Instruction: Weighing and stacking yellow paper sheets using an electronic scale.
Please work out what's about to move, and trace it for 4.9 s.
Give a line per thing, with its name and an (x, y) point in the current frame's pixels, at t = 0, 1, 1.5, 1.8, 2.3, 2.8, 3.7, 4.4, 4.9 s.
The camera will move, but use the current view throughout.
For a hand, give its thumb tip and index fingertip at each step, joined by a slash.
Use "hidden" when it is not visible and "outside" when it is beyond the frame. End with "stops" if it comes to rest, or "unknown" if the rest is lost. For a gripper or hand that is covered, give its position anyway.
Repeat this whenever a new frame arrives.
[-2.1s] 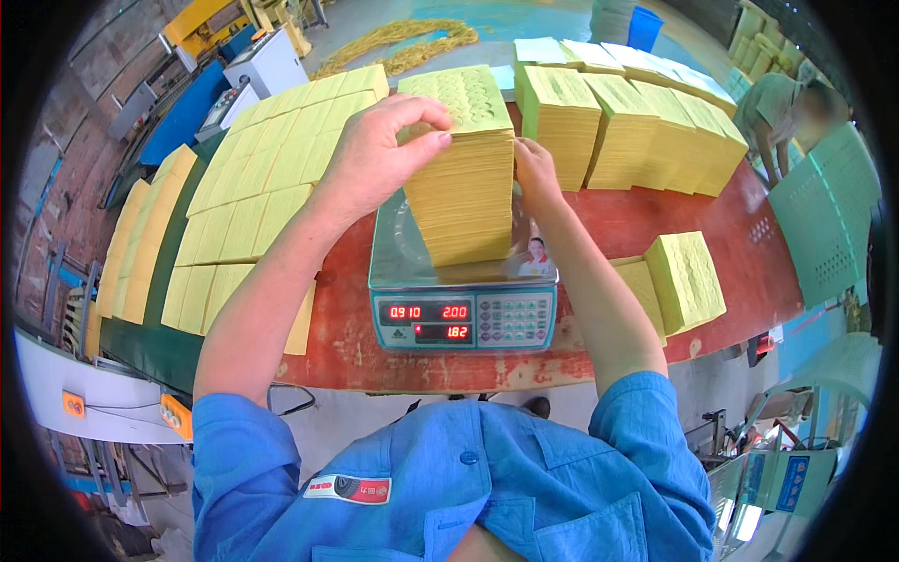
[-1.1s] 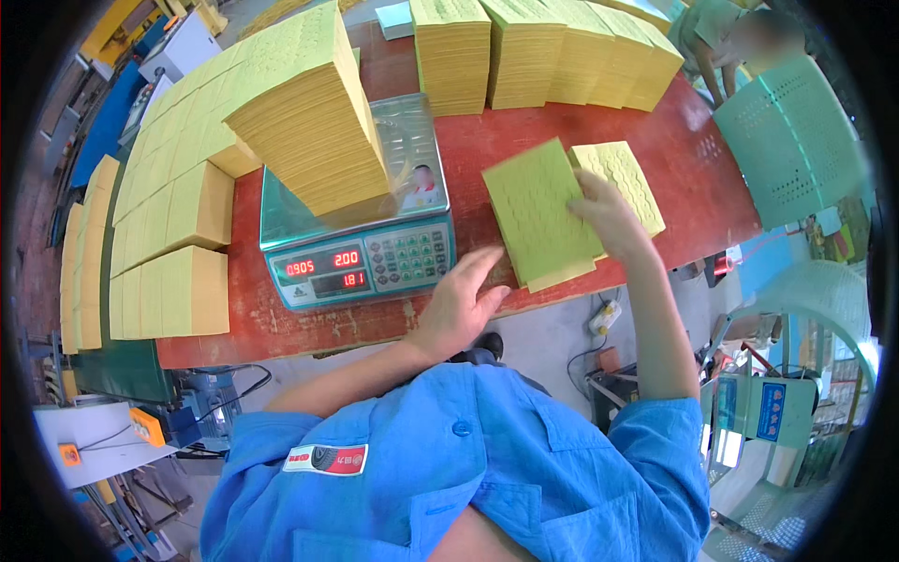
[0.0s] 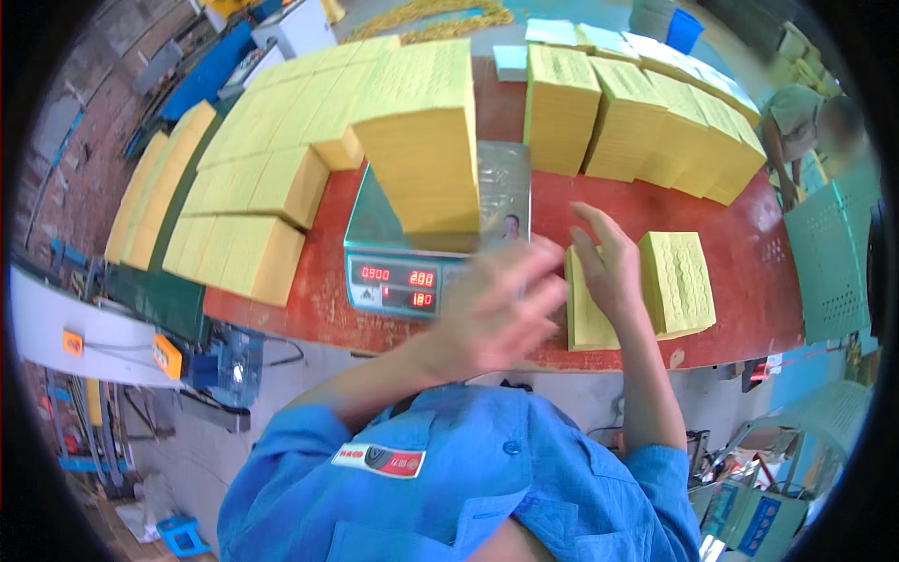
tall yellow paper stack: (424, 140) (436, 165) (609, 160) (772, 195) (768, 249) (768, 218) (756, 174) (771, 181) (785, 188)
tall yellow paper stack: (560, 110) (560, 110) (560, 110) (560, 110) (560, 110) (560, 110) (538, 106) (574, 104) (621, 121)
tall yellow paper stack: (624, 119) (624, 119) (624, 119) (624, 119) (624, 119) (624, 119) (606, 115) (635, 127) (671, 139)
tall yellow paper stack: (671, 132) (671, 132) (671, 132) (671, 132) (671, 132) (671, 132) (659, 127) (682, 138) (711, 152)
tall yellow paper stack: (707, 143) (707, 143) (707, 143) (707, 143) (707, 143) (707, 143) (705, 141) (724, 150) (751, 163)
tall yellow paper stack: (736, 157) (736, 157) (736, 157) (736, 157) (736, 157) (736, 157) (731, 156) (749, 165) (771, 174)
left hand: (539, 317)/(554, 275) (395, 109)/(419, 130) (503, 71)/(542, 92) (766, 190)/(758, 163) (780, 228)/(763, 235) (773, 202)/(755, 200) (497, 112)/(502, 105) (518, 118)/(524, 121) (594, 120)/(593, 123)
right hand: (579, 231)/(578, 209) (486, 276)/(475, 275) (631, 277)/(607, 269) (769, 269)/(754, 256) (764, 298)/(761, 284) (753, 260)/(768, 245) (749, 215)/(755, 201) (762, 213)/(764, 197) (776, 223)/(777, 208)

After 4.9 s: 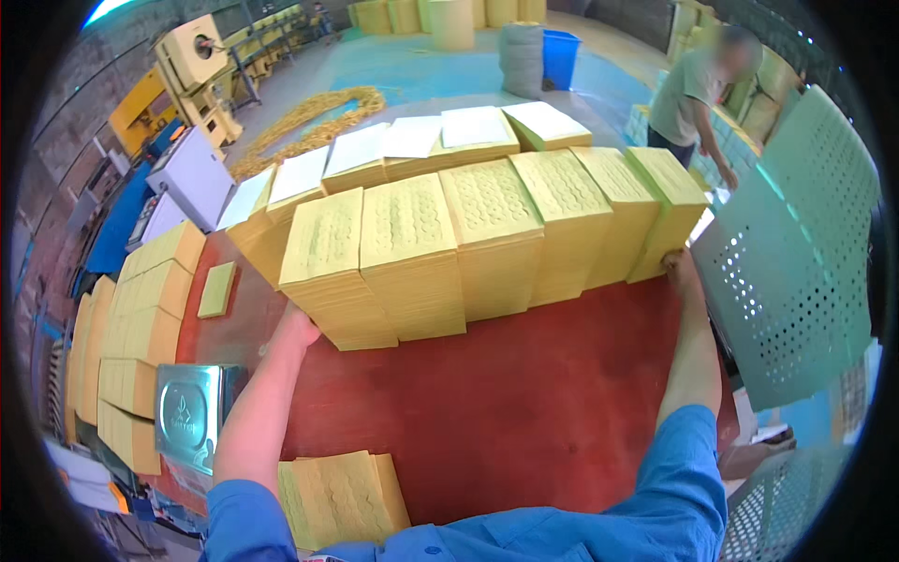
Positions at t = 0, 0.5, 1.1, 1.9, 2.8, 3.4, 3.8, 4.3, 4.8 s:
thin bunch of yellow sheets: (291, 503) (291, 503) (291, 503) (292, 504) (365, 492) stops
electronic scale: (197, 421) (197, 421) (197, 421) (197, 421) (197, 421) (232, 424) (284, 430) (323, 421) (249, 443)
low yellow paper pile: (292, 506) (292, 506) (292, 506) (295, 505) (367, 493) stops
medium yellow paper pile: (348, 499) (348, 499) (348, 499) (331, 507) (464, 487) stops
tall yellow paper stack: (333, 270) (355, 273) stops
left hand: (312, 277)/(325, 274) (275, 334)/(275, 325) (186, 502)/(196, 494) (284, 495)/(269, 463) (173, 420)/(156, 392) (173, 406)/(193, 405) (198, 412)/(225, 404) (159, 333)/(149, 321) (172, 333)/(164, 319)
right hand: (664, 262)/(662, 240) (631, 248)/(625, 233) (362, 505)/(348, 498) (334, 545)/(318, 527) (391, 487)/(372, 451) (277, 459)/(280, 446) (353, 473)/(348, 458) (375, 517)/(382, 494) (249, 541)/(241, 526)

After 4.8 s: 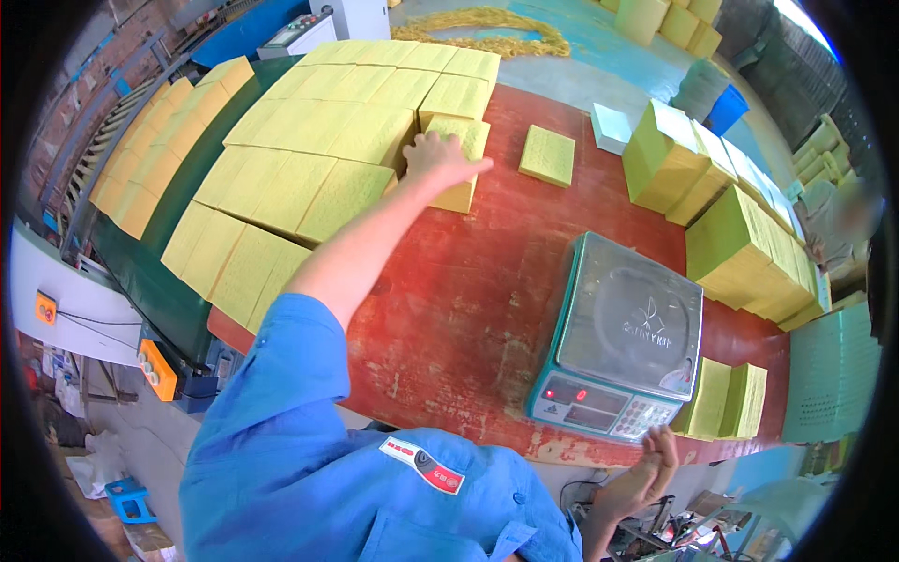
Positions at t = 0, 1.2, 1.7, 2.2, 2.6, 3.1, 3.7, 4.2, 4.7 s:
yellow paper block: (452, 163) (446, 437) (671, 308) (662, 313) stops
yellow paper block: (457, 100) (457, 100) (457, 100) (454, 106) (451, 114) (486, 253) (414, 402) (425, 430) (435, 424)
left hand: (486, 167)/(451, 141) (406, 458)/(416, 418) (615, 308)/(661, 303) (488, 115)/(458, 101) (481, 118)/(459, 88) (486, 299)/(500, 243) (361, 444)/(353, 423) (402, 455)/(397, 420) (385, 442)/(406, 411)
right hand: (656, 457)/(660, 439) (504, 513)/(502, 467) (687, 357)/(706, 317) (485, 414)/(482, 378) (444, 411)/(444, 380) (474, 413)/(469, 391) (437, 413)/(439, 369) (451, 450)/(467, 399) (504, 442)/(495, 417)

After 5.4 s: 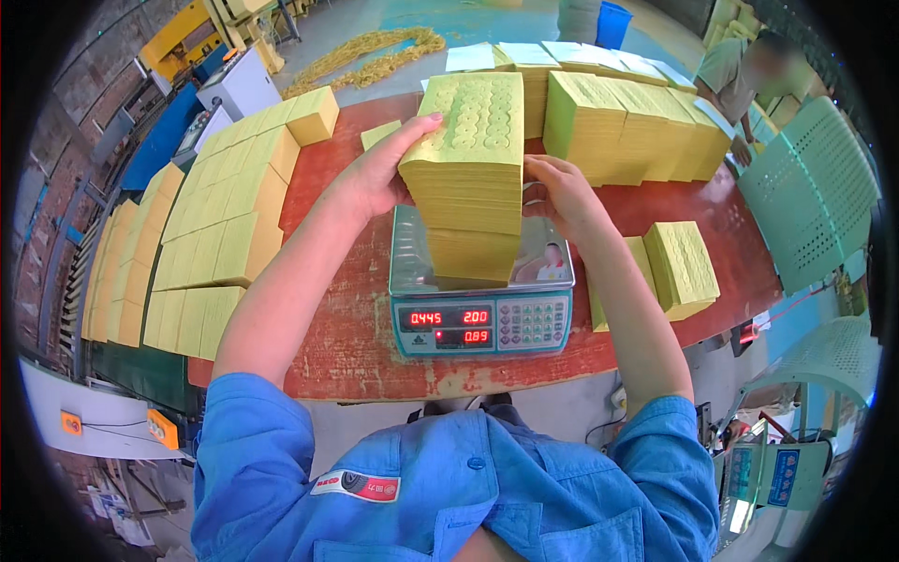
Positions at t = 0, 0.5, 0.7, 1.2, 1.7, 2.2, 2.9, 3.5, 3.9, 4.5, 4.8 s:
left hand: (443, 114)/(455, 132) (440, 121)/(453, 138) (439, 129)/(449, 144) (409, 158)/(433, 159) (395, 168)/(413, 169) (321, 361)/(338, 362) (341, 361)/(355, 360) (397, 374)/(409, 380) (619, 342)/(624, 322) (611, 323)/(619, 283) (606, 315)/(615, 296)
right hand: (528, 160)/(511, 163) (526, 166)/(511, 168) (525, 170)/(511, 173) (530, 182)/(518, 176) (504, 164)/(487, 160) (567, 339)/(555, 333) (510, 401)/(499, 395) (521, 392)/(513, 385) (599, 382)/(590, 377) (637, 365)/(629, 361) (642, 361)/(636, 357)

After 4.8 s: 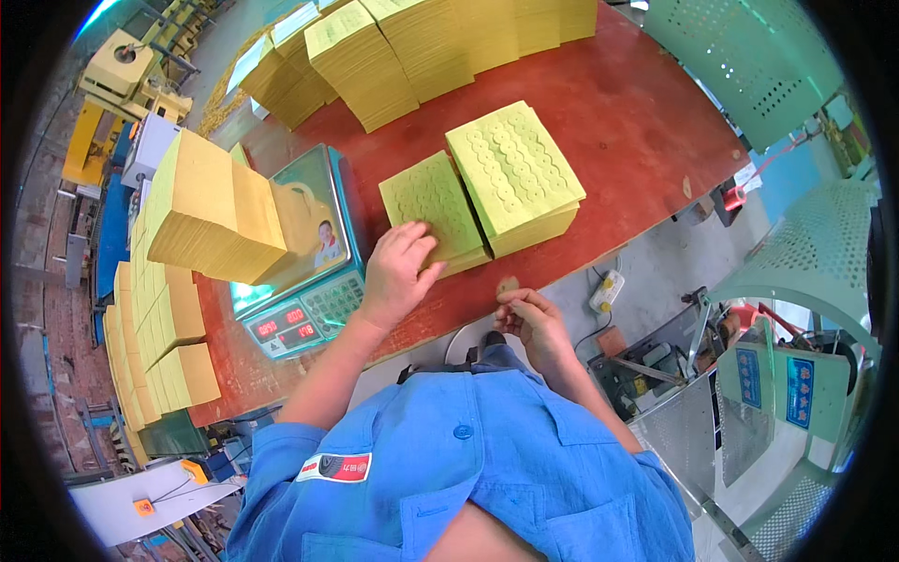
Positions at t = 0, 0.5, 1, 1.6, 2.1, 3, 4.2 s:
thin bunch of yellow sheets: (430, 208) (430, 273) (295, 310) (179, 170) (182, 170) (179, 176) hidden
left hand: (434, 264)/(431, 242) (430, 332)/(425, 315) (279, 330)/(297, 319) (160, 187)/(163, 201) (160, 191)/(165, 204) (161, 200)/(166, 216) (167, 288)/(173, 298)
right hand: (514, 302)/(502, 299) (470, 298)/(465, 286) (363, 337)/(350, 321) (183, 159)/(194, 132) (194, 155)/(204, 130) (196, 159)/(201, 141) (270, 177)/(267, 169)

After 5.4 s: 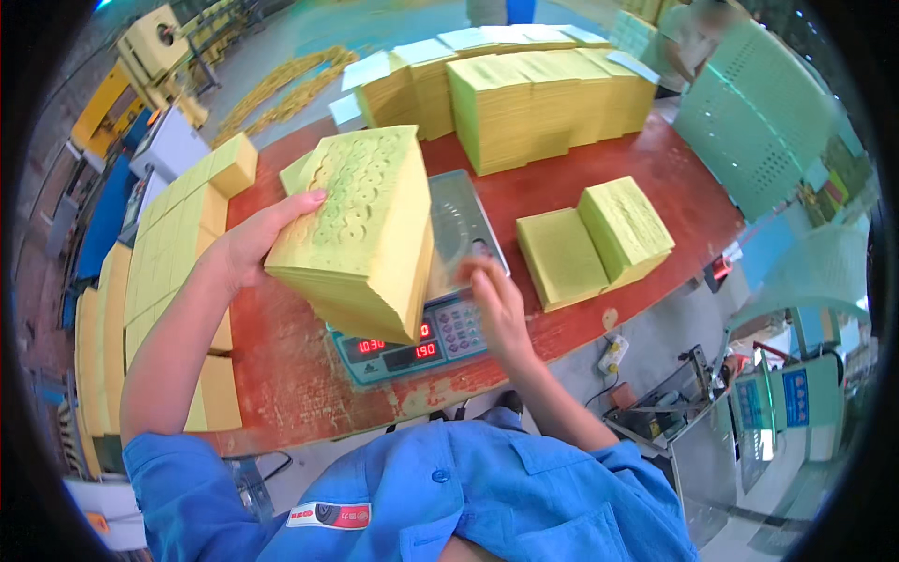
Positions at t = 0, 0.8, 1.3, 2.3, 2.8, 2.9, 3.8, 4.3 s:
thin bunch of yellow sheets: (351, 200) (458, 70) (680, 129) (688, 97) (648, 64) (648, 65) (669, 59) hidden
yellow paper block: (400, 302) (602, 201) (693, 193) (681, 151) (653, 117) (654, 116) (677, 99) hidden
yellow paper block: (354, 232) (527, 119) (676, 145) (683, 113) (651, 81) (651, 81) (675, 72) hidden
left hand: (320, 193)/(343, 208) (422, 86)/(443, 87) (681, 127)/(675, 138) (687, 118)/(663, 116) (412, 161)/(393, 159) (429, 160)/(408, 158) (378, 190)/(380, 186) (212, 289)/(220, 291)
right hand: (468, 276)/(456, 268) (619, 222)/(588, 212) (699, 185)/(684, 181) (676, 162)/(702, 152) (645, 124)/(668, 114) (646, 125)/(667, 115) (591, 253)/(570, 219) (329, 412)/(313, 402)

